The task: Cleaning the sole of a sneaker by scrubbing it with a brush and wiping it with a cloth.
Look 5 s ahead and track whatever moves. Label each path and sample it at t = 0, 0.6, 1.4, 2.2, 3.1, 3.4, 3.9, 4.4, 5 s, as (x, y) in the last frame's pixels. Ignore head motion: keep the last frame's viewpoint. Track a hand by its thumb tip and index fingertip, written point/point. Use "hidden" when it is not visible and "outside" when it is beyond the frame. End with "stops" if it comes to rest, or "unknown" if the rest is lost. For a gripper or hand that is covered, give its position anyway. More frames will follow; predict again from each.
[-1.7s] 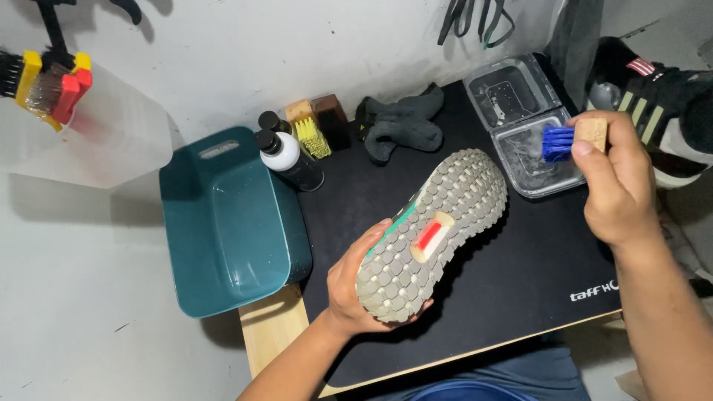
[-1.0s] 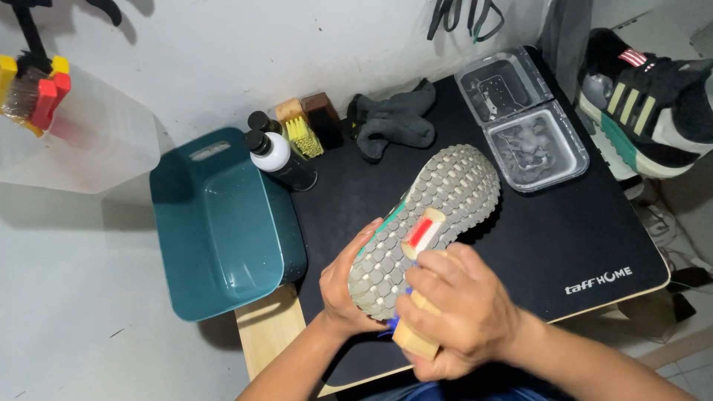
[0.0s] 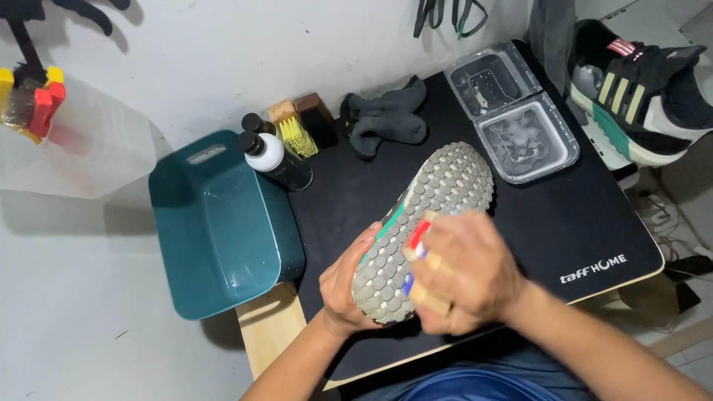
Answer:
sneaker with grey studded sole: (422, 232) (405, 221) (404, 227) (412, 216) (420, 227) stops
wooden brush with blue bristles: (431, 281) (419, 251) (441, 215) (426, 254) (440, 257) (401, 345) (421, 332) (433, 284) (450, 233)
left hand: (408, 312)/(369, 240) (397, 298)/(360, 235) (413, 307)/(357, 236) (398, 283)/(364, 245) (414, 312)/(365, 237) (375, 270)/(365, 239) (394, 295)/(364, 240) (412, 309)/(361, 235) (418, 308)/(365, 237)
right hand: (417, 303)/(413, 264) (397, 266)/(407, 235) (419, 224)/(430, 202) (402, 276)/(412, 240) (420, 276)/(429, 244) (383, 379)/(378, 344) (403, 354)/(399, 331) (412, 310)/(416, 270) (427, 234)/(439, 216)

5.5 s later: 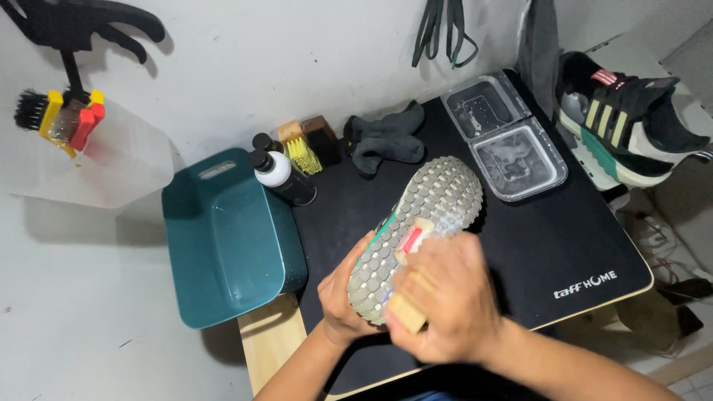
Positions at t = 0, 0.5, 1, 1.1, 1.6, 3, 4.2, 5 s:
sneaker with grey studded sole: (416, 238) (416, 240) (417, 237) (414, 233) (418, 238) (411, 240) (417, 238) (403, 230)
wooden brush with blue bristles: (414, 299) (400, 337) (397, 346) (423, 306) (443, 260) (447, 225) (428, 307) (409, 280)
left hand: (396, 305)/(361, 247) (382, 292)/(365, 250) (378, 284)/(364, 246) (400, 312)/(360, 244) (417, 315)/(367, 246) (414, 314)/(366, 246) (399, 303)/(363, 246) (395, 298)/(345, 238)
right hand: (385, 310)/(397, 283) (374, 379)/(380, 330) (366, 385)/(374, 363) (416, 336)/(406, 302) (422, 274)/(435, 249) (423, 232)/(442, 215) (416, 329)/(414, 287) (379, 318)/(390, 279)

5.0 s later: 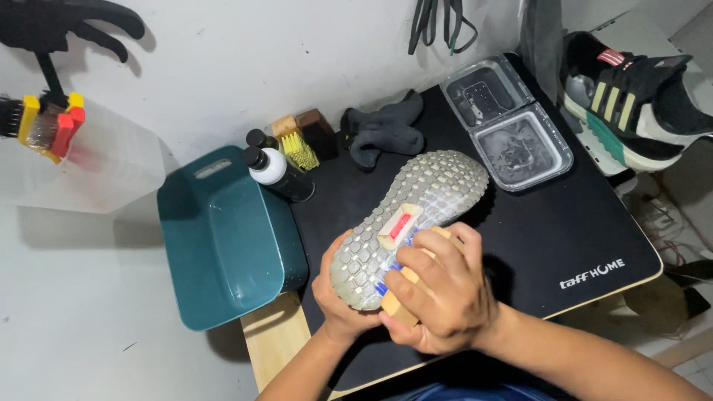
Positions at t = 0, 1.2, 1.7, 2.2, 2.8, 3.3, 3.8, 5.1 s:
sneaker with grey studded sole: (405, 226) (414, 233) (421, 234) (415, 235) (417, 249) (420, 251) (423, 241) (419, 237)
wooden brush with blue bristles: (413, 280) (432, 267) (410, 328) (458, 219) (456, 239) (438, 300) (400, 371) (402, 366)
left hand: (399, 296)/(346, 235) (404, 307)/(368, 246) (383, 297)/(367, 249) (407, 302)/(367, 247) (415, 315)/(372, 257) (404, 322)/(365, 257) (385, 301)/(367, 252) (392, 306)/(364, 250)
right hand: (384, 320)/(393, 278) (405, 281)/(419, 250) (391, 356)/(392, 303) (411, 256)/(446, 202) (429, 268)/(445, 218) (410, 329)/(424, 281) outside/(380, 359) (408, 396)/(390, 339)

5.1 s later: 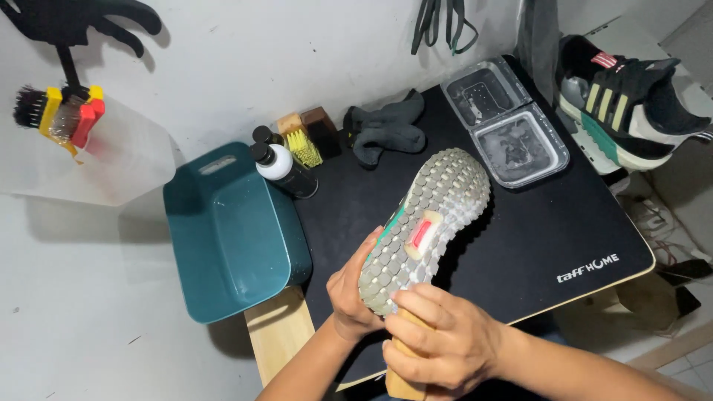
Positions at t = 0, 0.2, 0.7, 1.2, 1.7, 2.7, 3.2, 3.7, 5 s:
wooden brush with blue bristles: (409, 354) (469, 227) (433, 284) (407, 354) (428, 325) (460, 226) (430, 288) (408, 349) (408, 341)
left hand: (399, 297)/(371, 244) (424, 307)/(374, 241) (409, 306)/(371, 241) (387, 284)/(373, 243) (406, 294)/(372, 241) (421, 305)/(371, 240) (407, 301)/(370, 241) (390, 286)/(371, 244) (386, 279)/(375, 242)
right hand: (416, 381)/(397, 329) (444, 239)/(459, 211) (407, 311)/(419, 269) (419, 384)/(387, 351) (422, 351)/(410, 323) (434, 240)/(445, 213) (409, 313)/(416, 272) (410, 361)/(391, 348) (392, 372)/(388, 355)

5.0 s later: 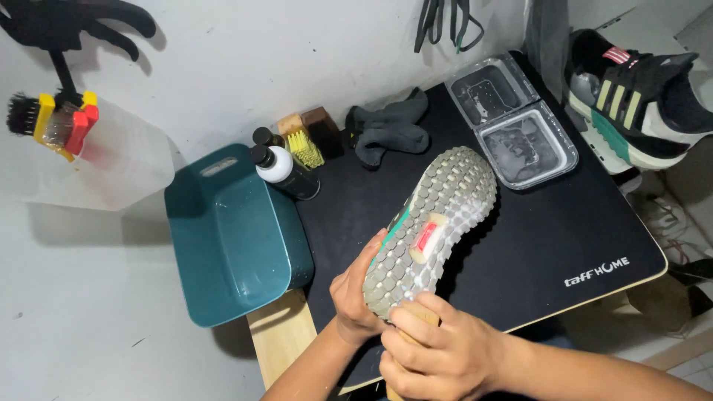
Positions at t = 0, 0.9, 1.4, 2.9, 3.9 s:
sneaker with grey studded sole: (430, 234) (420, 223) (400, 212) (417, 220) (422, 217)
wooden brush with blue bristles: (410, 348) (431, 298) (434, 214) (407, 333) (459, 247)
left hand: (387, 284)/(376, 246) (396, 282)/(365, 236) (410, 275)/(349, 226) (379, 275)/(360, 235) (425, 300)/(367, 239)
right hand: (394, 380)/(389, 361) (425, 324)/(416, 295) (415, 236)/(417, 205) (393, 378)/(381, 338) (440, 271)/(439, 242)

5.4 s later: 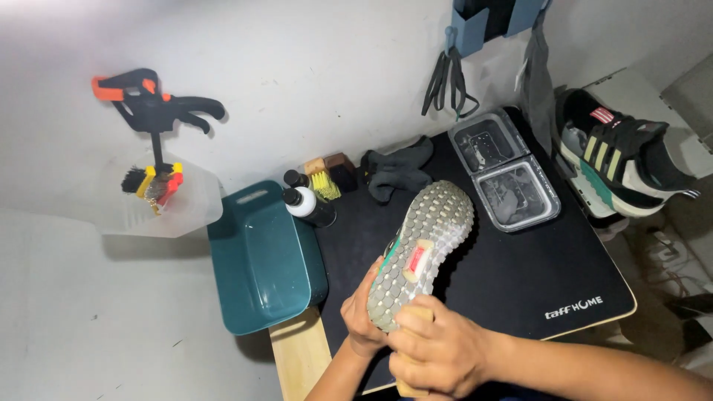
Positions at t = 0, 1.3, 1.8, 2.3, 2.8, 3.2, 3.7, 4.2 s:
sneaker with grey studded sole: (421, 255) (416, 254) (417, 251) (414, 242) (415, 240) (414, 243) (422, 249) (426, 248)
wooden brush with blue bristles: (413, 350) (410, 343) (424, 307) (437, 264) (437, 259) (437, 261) (441, 261) (424, 320)
left hand: (382, 301)/(373, 271) (381, 300)/(371, 269) (399, 304)/(371, 266) (410, 289)/(373, 255) (420, 298)/(367, 259) (425, 298)/(366, 262) (431, 307)/(377, 271) (397, 299)/(375, 272)
right hand: (406, 385)/(396, 359) (400, 383)/(392, 358) (414, 337)/(407, 309) (424, 296)/(418, 267) (425, 290)/(417, 264) (424, 284)/(422, 255) (418, 272)/(426, 252) (404, 347)/(404, 315)

